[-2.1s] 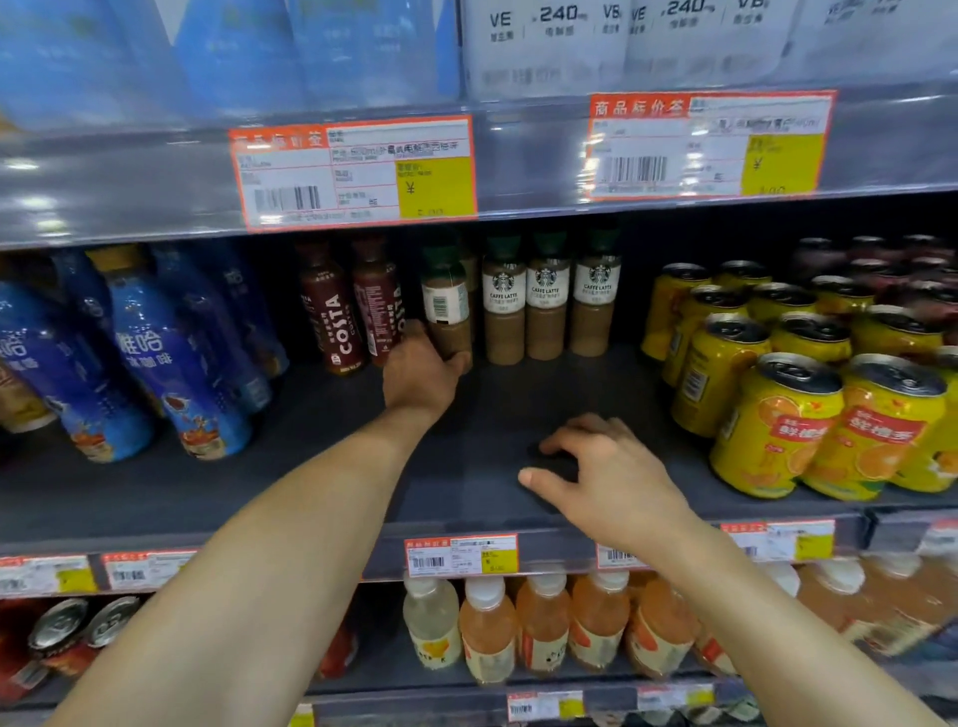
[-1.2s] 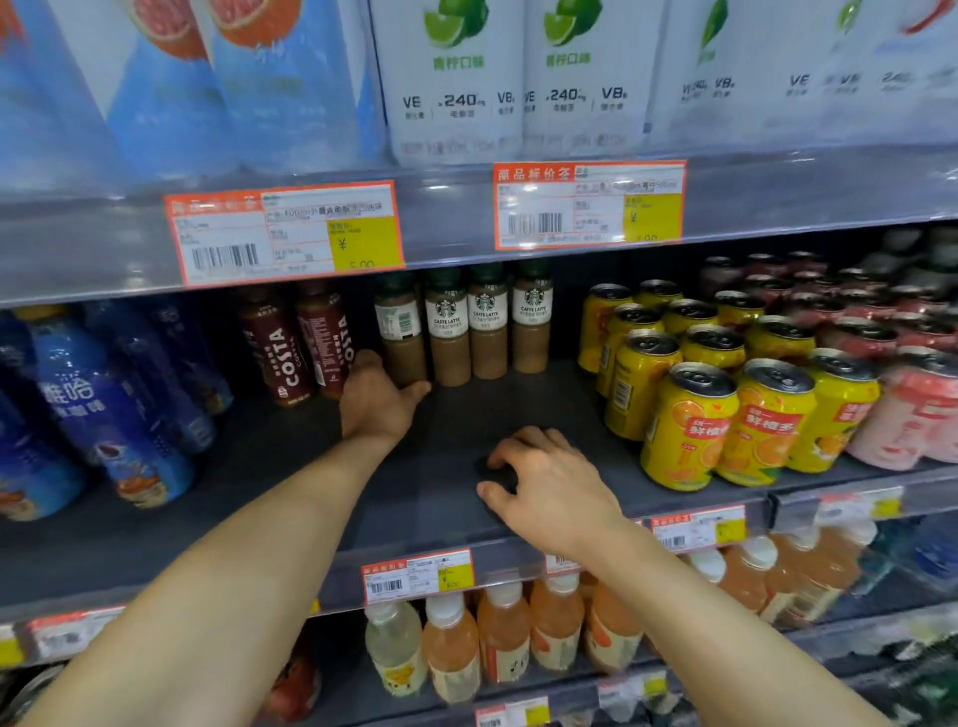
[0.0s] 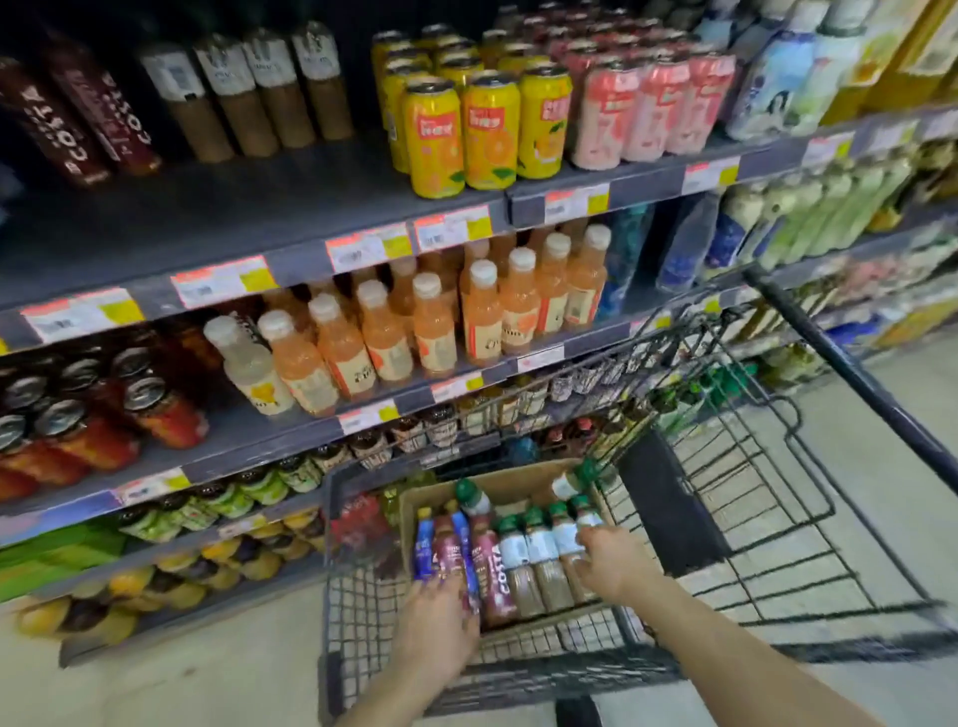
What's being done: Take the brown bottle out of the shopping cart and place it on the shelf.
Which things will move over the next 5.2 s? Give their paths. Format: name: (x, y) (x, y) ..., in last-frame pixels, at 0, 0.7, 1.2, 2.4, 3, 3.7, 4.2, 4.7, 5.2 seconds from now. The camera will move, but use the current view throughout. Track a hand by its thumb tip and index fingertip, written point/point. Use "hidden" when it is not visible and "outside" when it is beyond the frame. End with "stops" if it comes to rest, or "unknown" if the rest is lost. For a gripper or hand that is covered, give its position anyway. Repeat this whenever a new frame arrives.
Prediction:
brown Starbucks coffee bottle with green cap: (570, 483) (570, 481) (563, 476) (333, 282) (295, 119) (318, 145) (330, 100) (339, 86) (334, 100)
brown Starbucks coffee bottle with green cap: (474, 501) (486, 497) (489, 489) (174, 371) (91, 169) (125, 183) (131, 186) (131, 186) (221, 144)
left hand: (476, 601)/(467, 596) (481, 502)/(457, 476) (498, 493)/(480, 479) (136, 316)/(101, 285) (36, 76)/outside (157, 203)/(101, 182) (178, 231)/(137, 225) (181, 232)/(122, 220) (257, 195)/(215, 186)
right hand: (576, 560)/(581, 545) (580, 483)/(591, 461) (559, 480)/(569, 462) (270, 226)/(306, 186) (234, 45)/(265, 23) (290, 205)/(338, 176) (314, 148)/(350, 134) (322, 131)/(359, 124) (296, 227)/(325, 223)

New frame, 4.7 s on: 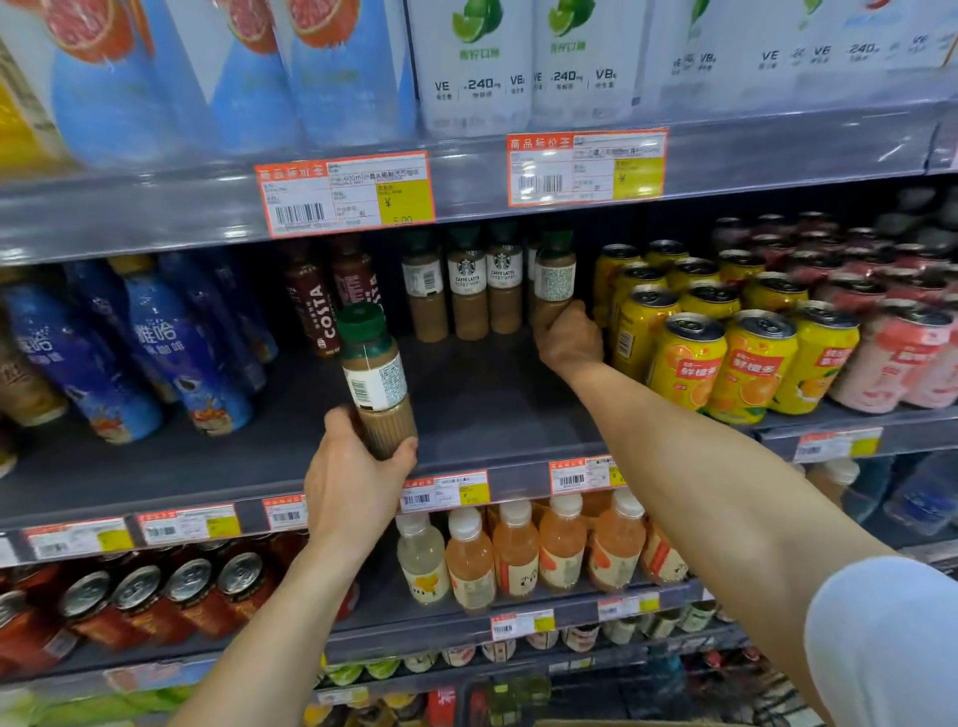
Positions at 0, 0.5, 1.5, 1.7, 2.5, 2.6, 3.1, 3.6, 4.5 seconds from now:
brown Starbucks coffee bottle with green cap: (377, 382) (452, 339) (503, 291) stops
left hand: (414, 436)/(367, 419) (480, 396)/(441, 379) (529, 334)/(489, 322) (522, 344)/(488, 332) outside outside outside outside outside
right hand: (536, 325)/(568, 317) (525, 445)/(543, 433) (534, 472)/(539, 434) (534, 472)/(540, 433) outside/(667, 673) outside outside outside outside

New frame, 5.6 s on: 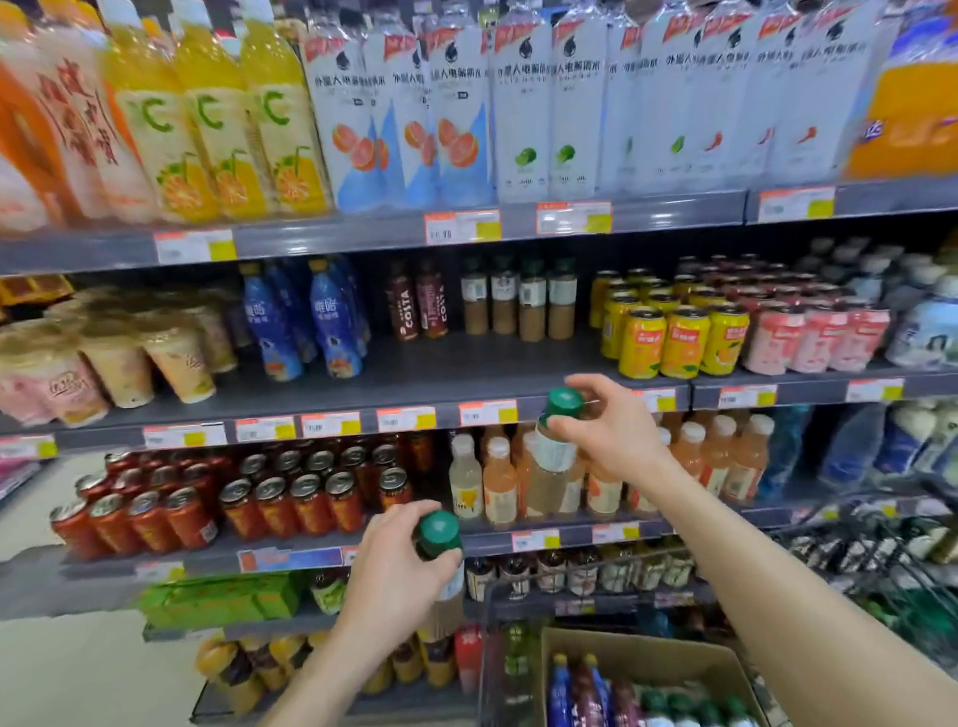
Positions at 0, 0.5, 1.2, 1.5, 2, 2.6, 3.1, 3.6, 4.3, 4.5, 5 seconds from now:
brown Starbucks coffee bottle with green cap: (554, 453) (541, 329) (510, 322) (508, 321) (505, 305) stops
brown Starbucks coffee bottle with green cap: (440, 574) (433, 467) (434, 330) (441, 332) (440, 329) (450, 325) (472, 303) stops
left hand: (460, 547)/(442, 501) (443, 449)/(419, 413) (439, 306)/(417, 284) (445, 307)/(433, 292) (461, 344)/(436, 324) (465, 361)/(440, 354) (486, 337)/(461, 333) (484, 339)/(460, 334) (500, 423)/(491, 415) (527, 505)/(516, 496) (651, 702)/(641, 696)
right hand: (548, 421)/(564, 382) (532, 298)/(550, 271) (497, 324)/(514, 307) (499, 357)/(522, 350) (494, 338)/(516, 341) (501, 362)/(519, 366) (507, 403)/(512, 373) (508, 404)/(512, 374) (525, 424)/(533, 393) (569, 489)/(576, 458) (725, 689)/(730, 669)

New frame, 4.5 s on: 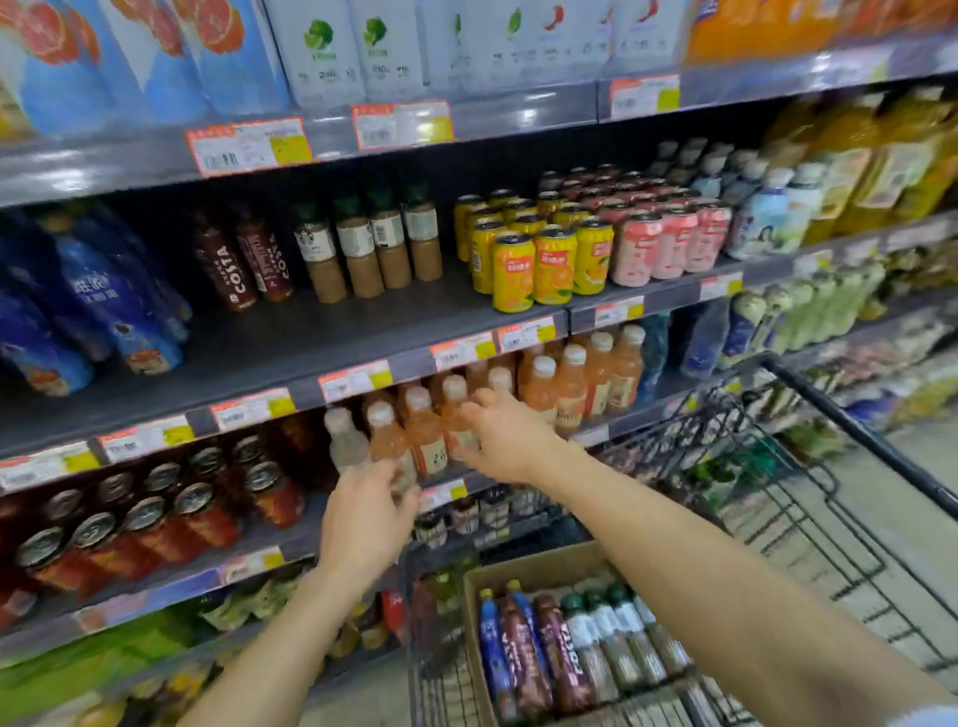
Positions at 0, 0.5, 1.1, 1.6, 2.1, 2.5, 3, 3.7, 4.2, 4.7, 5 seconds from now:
brown Starbucks coffee bottle with green cap: (653, 627) (653, 627) (661, 617) (663, 628) (651, 621) (634, 619) (620, 551) (500, 437) (429, 265) (432, 250) (432, 251)
brown Starbucks coffee bottle with green cap: (588, 648) (588, 648) (588, 648) (597, 659) (605, 628) (608, 637) (571, 570) (415, 488) (355, 402) (328, 317) (342, 302)
left hand: (415, 478)/(402, 470) (568, 625)/(560, 621) (594, 612)/(565, 599) (605, 618)/(573, 594) (623, 625)/(592, 605) (624, 645)/(594, 616) (594, 578)/(558, 548) (444, 493)/(407, 453) (383, 410)/(346, 375) (352, 324)/(311, 289) (361, 299)/(323, 273)
right hand: (459, 448)/(462, 413) (629, 587)/(631, 566) (636, 588)/(647, 580) (640, 597)/(647, 578) (638, 616)/(647, 591) (630, 621)/(640, 596) (603, 553)/(616, 521) (477, 447)/(502, 391) (409, 268)/(433, 225) (414, 249)/(438, 227) (426, 282)/(448, 272)

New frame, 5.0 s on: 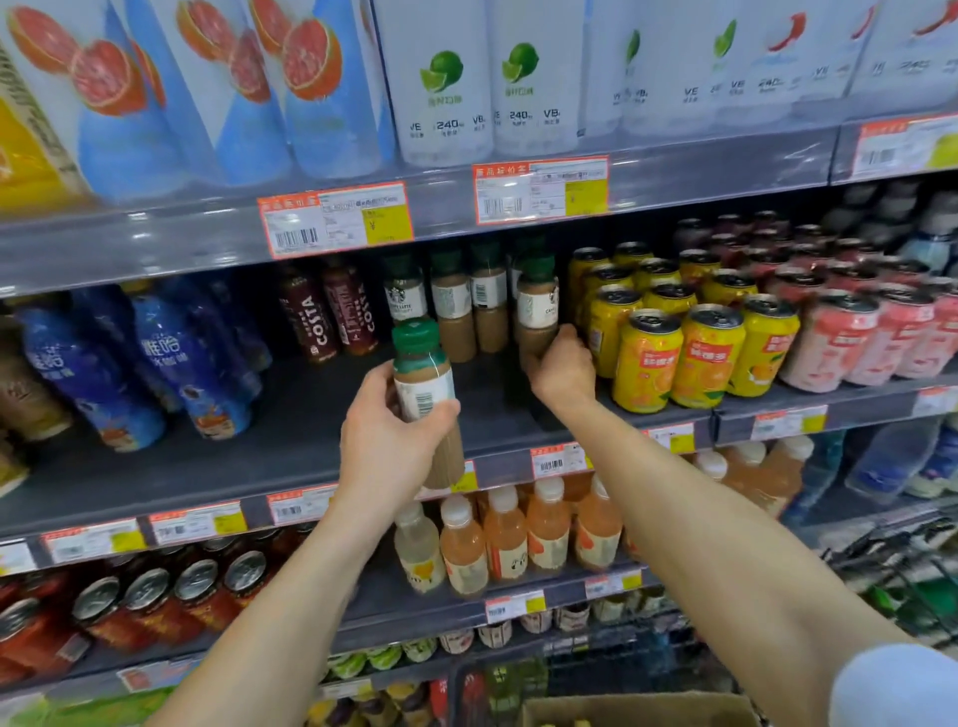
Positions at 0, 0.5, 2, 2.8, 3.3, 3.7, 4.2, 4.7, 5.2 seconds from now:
brown Starbucks coffee bottle with green cap: (428, 400) (449, 357) (492, 311) stops
left hand: (452, 399)/(409, 358) (474, 364)/(443, 331) (515, 354)/(475, 336) (567, 657)/(559, 621) outside outside outside outside outside
right hand: (527, 354)/(556, 342) (523, 365)/(549, 356) (522, 464)/(528, 413) (608, 598)/(615, 556) outside outside outside outside outside

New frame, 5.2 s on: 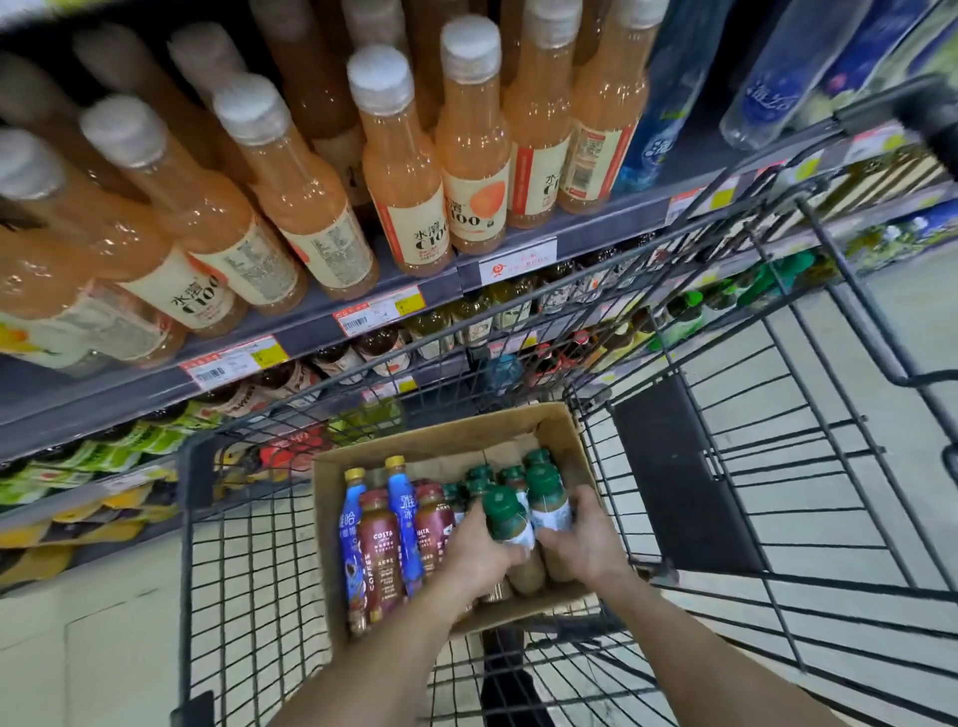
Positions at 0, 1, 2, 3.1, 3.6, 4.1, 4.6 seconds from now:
brown Starbucks coffee bottle with green cap: (551, 517) (8, 384) outside outside outside stops
brown Starbucks coffee bottle with green cap: (513, 538) outside hidden hidden hidden outside outside
left hand: (531, 556)/(510, 508) outside unknown
right hand: (526, 526)/(558, 504) outside/(22, 299) outside outside outside outside outside

